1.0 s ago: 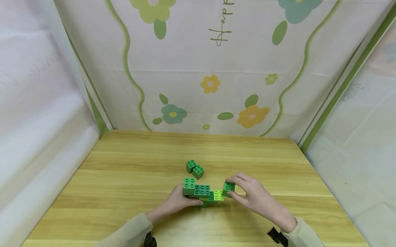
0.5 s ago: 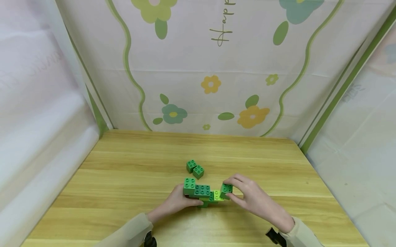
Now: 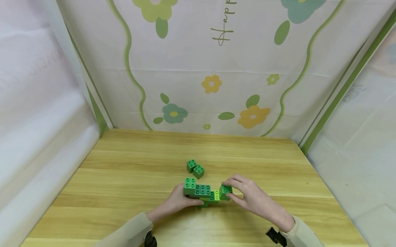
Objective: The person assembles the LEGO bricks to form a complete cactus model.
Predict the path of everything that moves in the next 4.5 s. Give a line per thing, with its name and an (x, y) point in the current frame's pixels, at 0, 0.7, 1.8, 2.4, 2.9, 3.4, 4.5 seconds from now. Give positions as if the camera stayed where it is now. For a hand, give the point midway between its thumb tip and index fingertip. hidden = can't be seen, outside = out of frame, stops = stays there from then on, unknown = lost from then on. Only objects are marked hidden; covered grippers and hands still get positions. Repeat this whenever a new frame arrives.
right hand: (225, 193) (223, 194) (223, 194) (223, 194) (223, 189) (223, 174) (208, 170)

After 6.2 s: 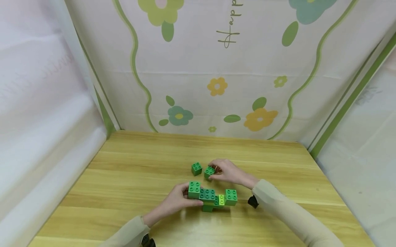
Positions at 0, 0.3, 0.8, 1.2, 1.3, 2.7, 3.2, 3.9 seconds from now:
green 2x2 LEGO brick: (210, 173) (212, 172) (213, 172) (214, 173) (214, 174) (212, 185) (211, 187) (211, 190)
right hand: (208, 174) (211, 174) (214, 173) (214, 174) (214, 175) (212, 186) (211, 189) (210, 191)

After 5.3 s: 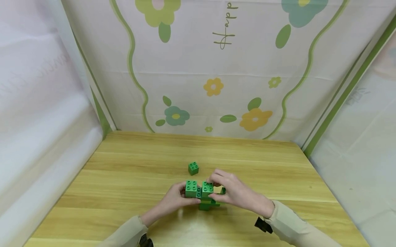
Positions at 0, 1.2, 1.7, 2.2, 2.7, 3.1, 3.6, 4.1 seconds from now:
right hand: (209, 194) (208, 194) (208, 190) (210, 176) (206, 165) (202, 165) (197, 165) (195, 168)

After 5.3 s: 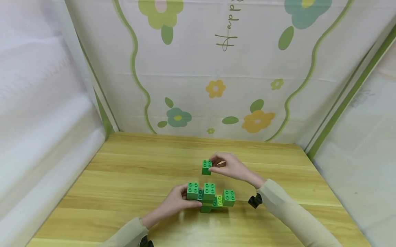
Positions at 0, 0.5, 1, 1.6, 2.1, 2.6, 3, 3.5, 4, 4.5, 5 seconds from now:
green 2x2 LEGO brick: (207, 167) (209, 169) (211, 173) (211, 180) (210, 183) stops
right hand: (209, 168) (212, 169) (214, 174) (214, 181) (214, 183) (213, 184) (212, 185) stops

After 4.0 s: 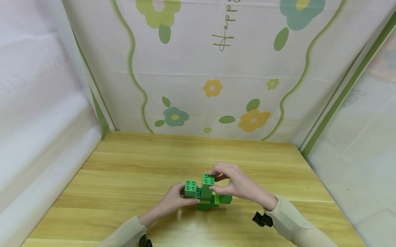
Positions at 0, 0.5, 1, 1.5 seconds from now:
right hand: (208, 185) (208, 186) (208, 185) (222, 188)

